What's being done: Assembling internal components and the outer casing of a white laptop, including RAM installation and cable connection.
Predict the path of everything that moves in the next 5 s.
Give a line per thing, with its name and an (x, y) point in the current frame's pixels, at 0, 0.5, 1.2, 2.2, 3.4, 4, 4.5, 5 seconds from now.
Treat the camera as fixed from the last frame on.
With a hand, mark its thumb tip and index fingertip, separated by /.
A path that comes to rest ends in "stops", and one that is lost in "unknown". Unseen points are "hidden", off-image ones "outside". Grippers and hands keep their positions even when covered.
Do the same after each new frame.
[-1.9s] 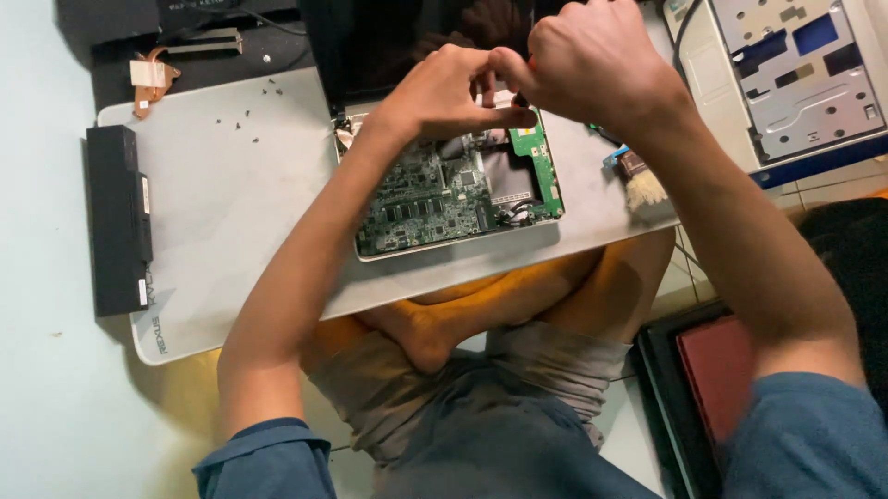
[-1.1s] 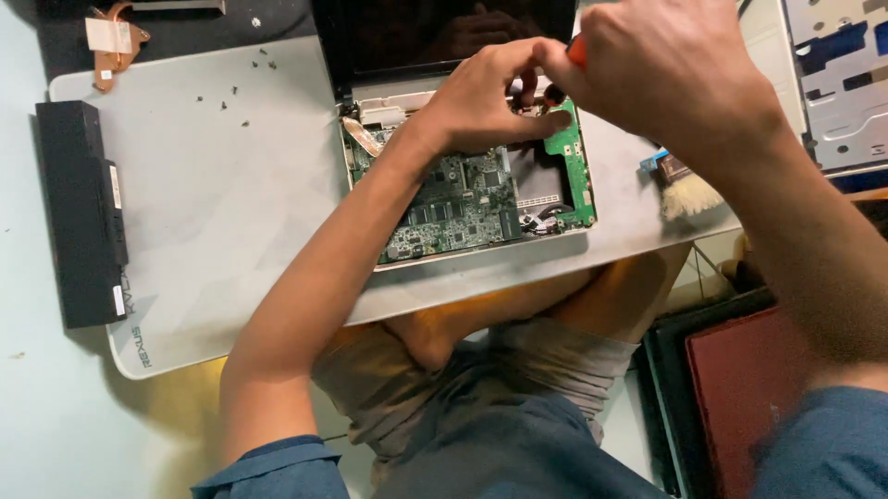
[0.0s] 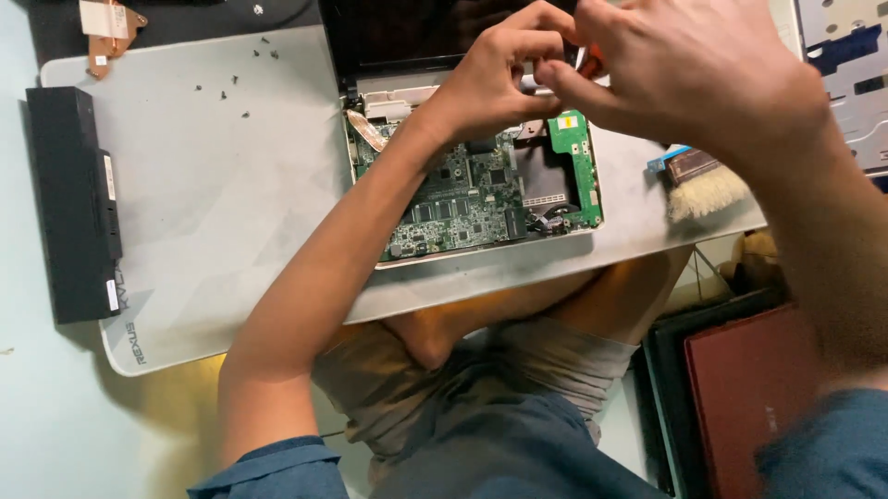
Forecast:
orange and black screwdriver: (590, 62) (593, 70) hidden hidden (587, 39) (546, 85) (540, 87) (521, 110)
left hand: (575, 98)/(576, 80) (579, 110)/(563, 96) (522, 67)/(557, 61) (508, 22)/(533, 39) (545, 208)/(531, 175) (552, 222)/(535, 196) (539, 205)/(523, 181) (446, 274)/(438, 219)
right hand: (556, 64)/(621, 56) (553, 104)/(605, 65) (554, 86)/(594, 74) (574, 90)/(597, 88) (563, 36)/(575, 10) (523, 87)/(533, 63) (521, 90)/(529, 67) (503, 117)/(504, 91)

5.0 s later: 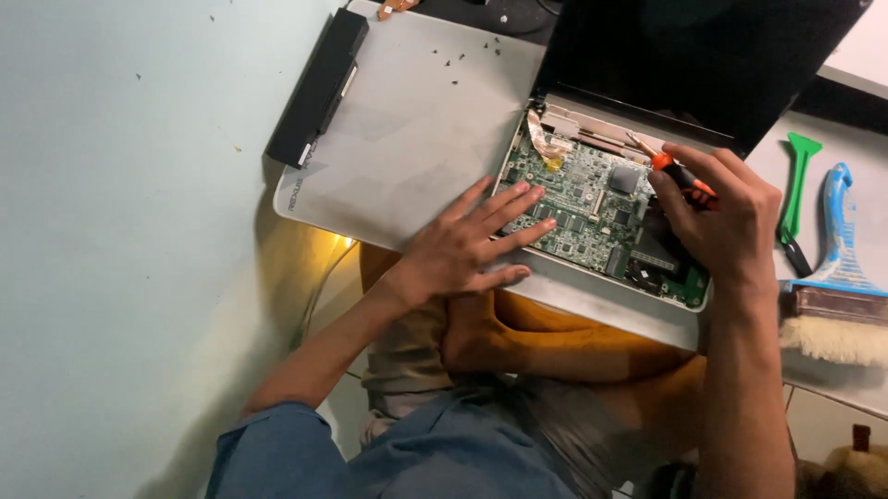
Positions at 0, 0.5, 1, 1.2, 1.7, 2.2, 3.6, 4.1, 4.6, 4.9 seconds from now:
orange and black screwdriver: (674, 172) (518, 100) (592, 94) (730, 84) (716, 116) (689, 129) hidden hidden hidden hidden
left hand: (535, 274)/(557, 221) (538, 272)/(554, 217) (538, 275)/(552, 217) (535, 268)/(546, 220) (639, 135)/(637, 142) (633, 92)/(639, 84) (607, 161)/(602, 145) stops
right hand: (655, 171)/(668, 150) (511, 110)/(510, 87) (578, 95)/(578, 67) (715, 83)/(725, 61) (704, 111)/(717, 88) (675, 124)/(681, 102) unknown

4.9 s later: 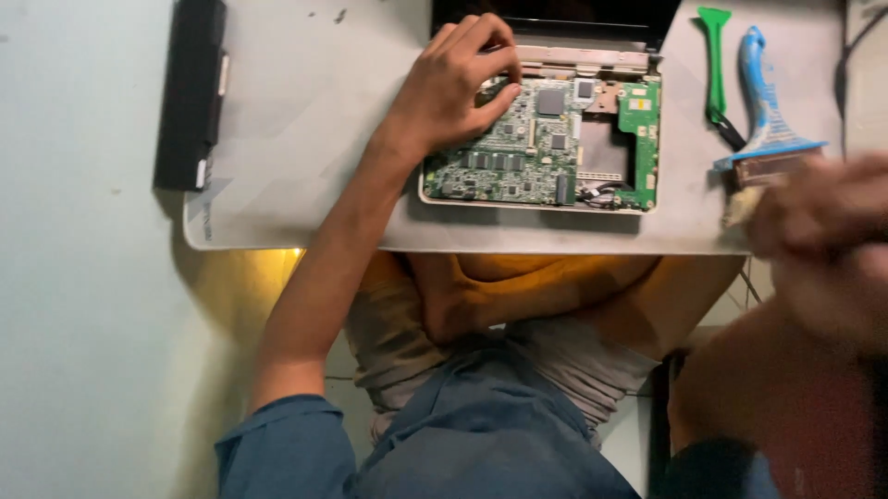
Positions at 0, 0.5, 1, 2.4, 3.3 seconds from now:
orange and black screwdriver: hidden (678, 149) (693, 138) stops
white laptop palmrest cover with metal plate: (869, 83) (869, 83) (869, 83) hidden outside
left hand: (518, 87)/(511, 78) (510, 96)/(509, 82) (509, 100)/(508, 86) (484, 155)/(488, 141) (490, 157)/(485, 156)
right hand: (720, 154)/(714, 160) (674, 157)/(695, 113) outside (577, 145)/(599, 76) outside

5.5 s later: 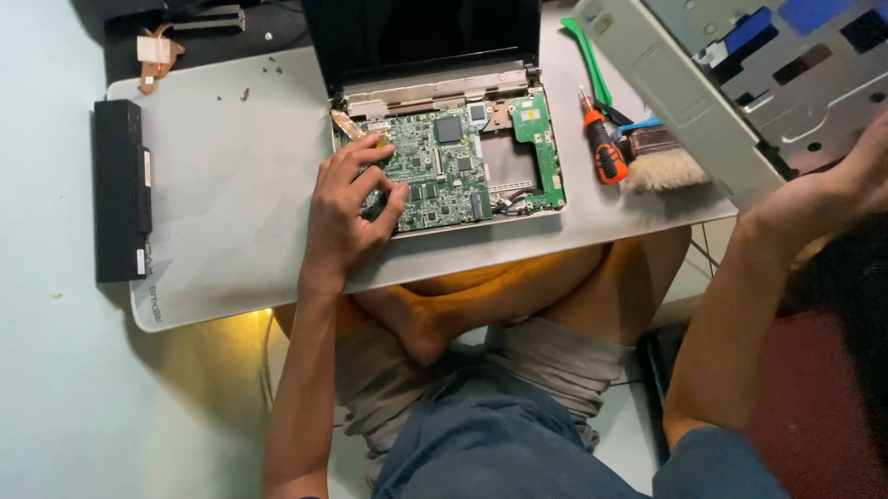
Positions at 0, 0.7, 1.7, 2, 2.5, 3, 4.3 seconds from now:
orange and black screwdriver: (599, 137) (599, 137) (599, 137) (599, 137) (599, 137) hidden (243, 98)
white laptop palmrest cover with metal plate: (749, 76) (448, 158) (431, 152) (436, 154) (441, 148) (437, 147) (471, 174)
small cluster of dark screws: (246, 94) (246, 94) (246, 94) (246, 94) (246, 94) (246, 94) (231, 108)
left hand: (402, 188)/(390, 198) (349, 167)/(324, 127) (338, 152)/(348, 134) (383, 146)/(345, 94) (437, 187)/(388, 100) (434, 184)/(396, 102) (467, 110)/(450, 117)
right hand: outside (536, 128)/(563, 54) (479, 132)/(534, 83) (482, 139)/(538, 73) (460, 178)/(482, 76) (496, 138)/(512, 75) (236, 96)/(232, 89)

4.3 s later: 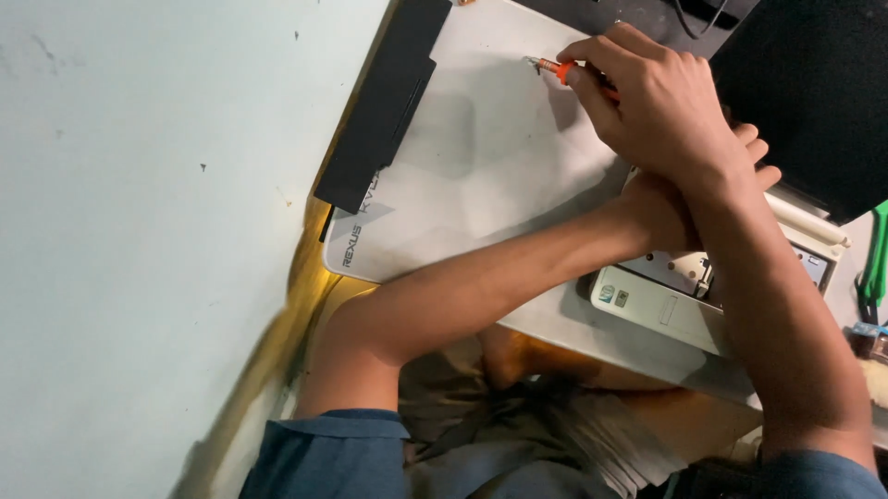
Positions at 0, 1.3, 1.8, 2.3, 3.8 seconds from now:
orange and black screwdriver: (583, 79) outside outside outside outside
white laptop palmrest cover with metal plate: (708, 274) (725, 257) stops
small cluster of dark screws: (536, 67) (832, 124) (847, 131) (850, 134) (861, 146)
left hand: (744, 211)/(711, 202) outside (887, 133)/(883, 137) (885, 129)/outside (851, 141)/(870, 133)
right hand: (577, 72)/(568, 56) outside (883, 169)/(878, 148) outside/(884, 148) outside

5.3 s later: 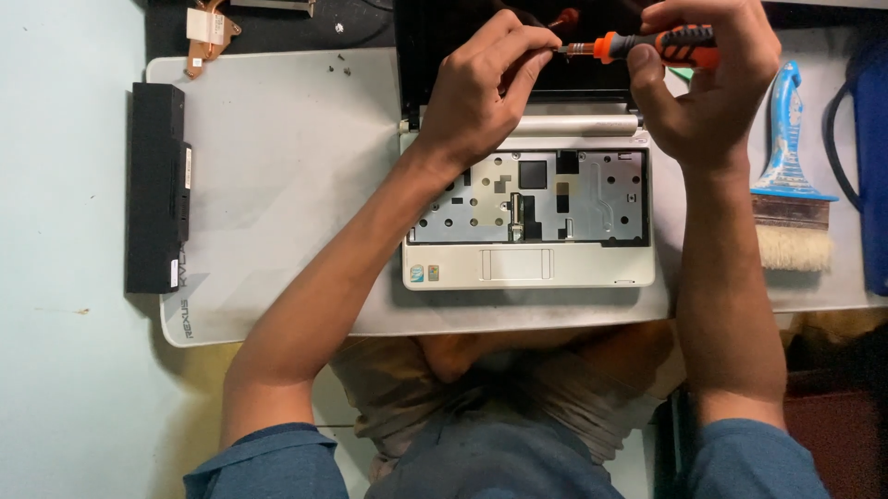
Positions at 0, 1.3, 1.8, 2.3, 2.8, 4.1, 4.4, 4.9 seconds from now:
orange and black screwdriver: (641, 47) (648, 42) (664, 42) (667, 42) (662, 44) (676, 38) (672, 39) (669, 42)
small cluster of dark screws: (566, 55) (563, 55) (577, 57) (581, 55) (576, 57) (588, 56) (582, 60) (581, 63)
left hand: (548, 53)/(559, 45) (552, 55)/(557, 49) (555, 60)/(562, 48) (555, 58)/(560, 50) (554, 58)/(561, 54) (563, 59)/(557, 65) (567, 62)/(565, 66) (567, 66)/(570, 58)
right hand: (644, 41)/(658, 22) (648, 19)/(698, 6) (673, 15)/outside (677, 13)/(702, 11) (676, 22)/(695, 12) (699, 5)/outside (689, 11)/(710, 5) (688, 13)/outside

